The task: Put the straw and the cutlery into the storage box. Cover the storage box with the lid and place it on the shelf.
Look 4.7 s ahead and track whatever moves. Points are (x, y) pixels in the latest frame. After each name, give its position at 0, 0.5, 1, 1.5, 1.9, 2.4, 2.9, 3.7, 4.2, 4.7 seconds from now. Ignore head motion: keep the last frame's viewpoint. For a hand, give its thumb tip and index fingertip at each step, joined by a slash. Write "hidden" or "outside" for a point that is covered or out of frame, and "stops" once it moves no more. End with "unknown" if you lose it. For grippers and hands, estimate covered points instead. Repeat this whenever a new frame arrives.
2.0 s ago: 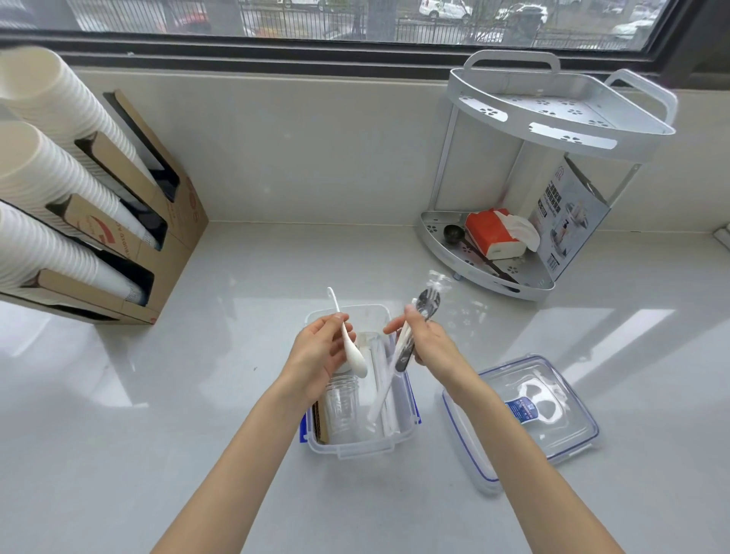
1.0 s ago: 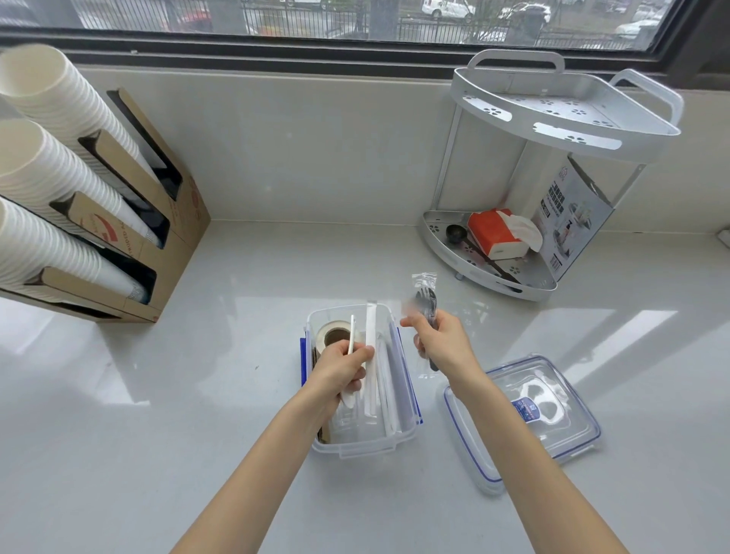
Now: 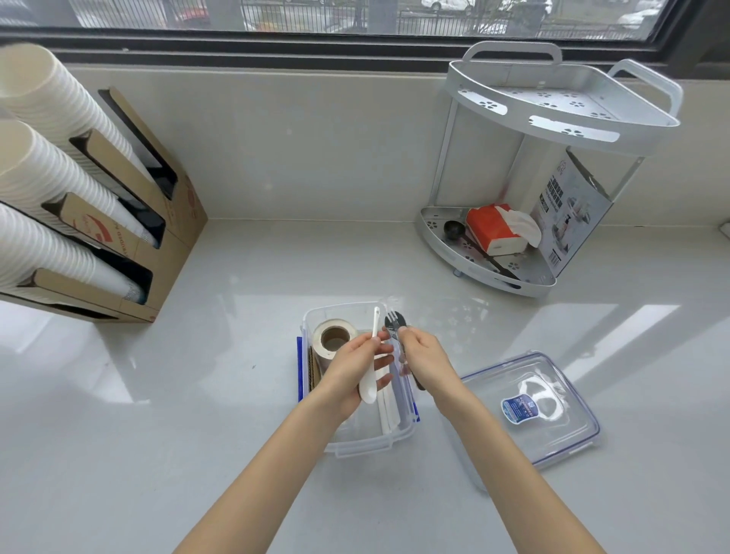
white plastic spoon: (372, 358) (362, 367) (349, 343) (364, 342) (381, 360) (372, 357) (371, 363) (376, 385) stops
black spork in clear wrapper: (404, 345) (380, 354) (360, 351) (369, 345) (375, 372) (366, 380) (363, 395) stops
left hand: (381, 341)/(395, 337) (364, 345)/(386, 342) (351, 325)/(365, 320) (368, 342)/(372, 314) (335, 342)/(339, 320) (313, 368)/(307, 347) (313, 364)/(308, 341) (378, 332)/(383, 317) (479, 393)/(465, 366) (470, 399)/(456, 370)
right hand: (400, 328)/(380, 341) (374, 339)/(367, 332) (376, 356)/(354, 353) (359, 344)/(365, 343) (379, 364)/(382, 357) (379, 372)/(380, 354) (381, 388)/(372, 377) (469, 366)/(459, 355) (556, 421)/(568, 413) (543, 426)/(562, 405)

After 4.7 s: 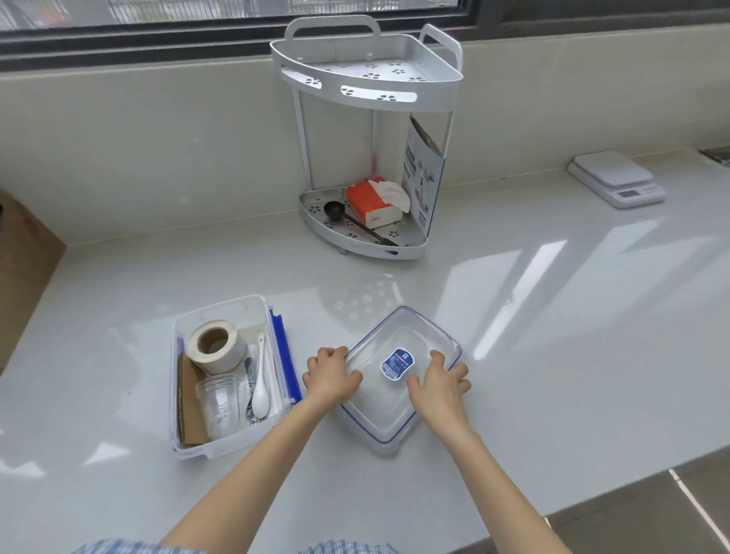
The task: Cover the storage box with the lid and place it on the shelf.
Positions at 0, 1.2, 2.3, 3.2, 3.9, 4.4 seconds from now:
clear lid with blue rim and label: (396, 374) (214, 365) stops
left hand: (354, 368)/(343, 344) (172, 389)/(171, 380) (177, 388)/(172, 382) (180, 387)/(172, 382) (187, 387)/(165, 391) (174, 388)/(175, 390)
right hand: (418, 375)/(437, 352) (255, 348)/(246, 318) (265, 345)/(270, 333) (266, 344)/(283, 342) stops

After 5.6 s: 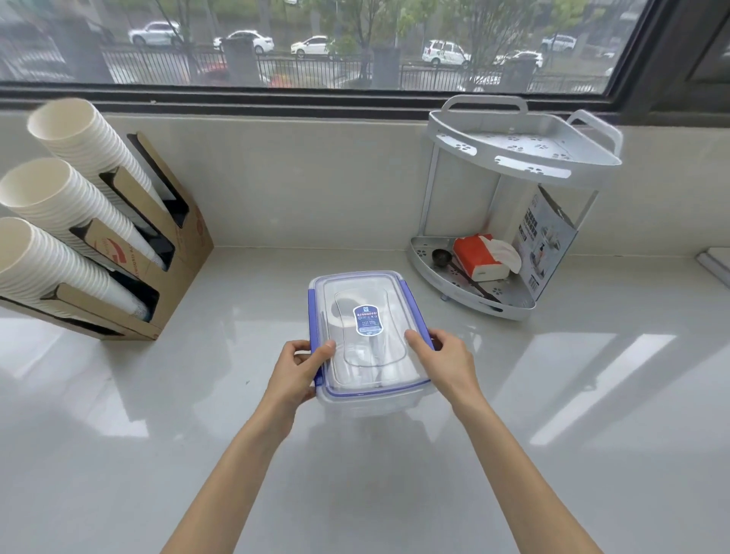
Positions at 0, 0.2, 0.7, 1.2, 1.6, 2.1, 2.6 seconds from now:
clear storage box with blue latches: (370, 347) (393, 306) (489, 181) (553, 84) (544, 96) (528, 125) (528, 128)
clear lid with blue rim and label: (368, 331) (391, 287) (484, 150) (554, 47) (546, 66) (525, 101) (525, 104)
left hand: (331, 337)/(321, 341) (354, 293)/(345, 299) (452, 153)/(429, 171) (538, 56)/(516, 76) (534, 81)/(520, 94) (522, 116)/(516, 131) (519, 118)/(518, 129)
right hand: (408, 328)/(409, 335) (436, 288)/(432, 293) (552, 145)/(534, 145) (618, 42)/(599, 65) (597, 56)/(588, 57) (572, 85)/(563, 88) (575, 95)/(558, 112)

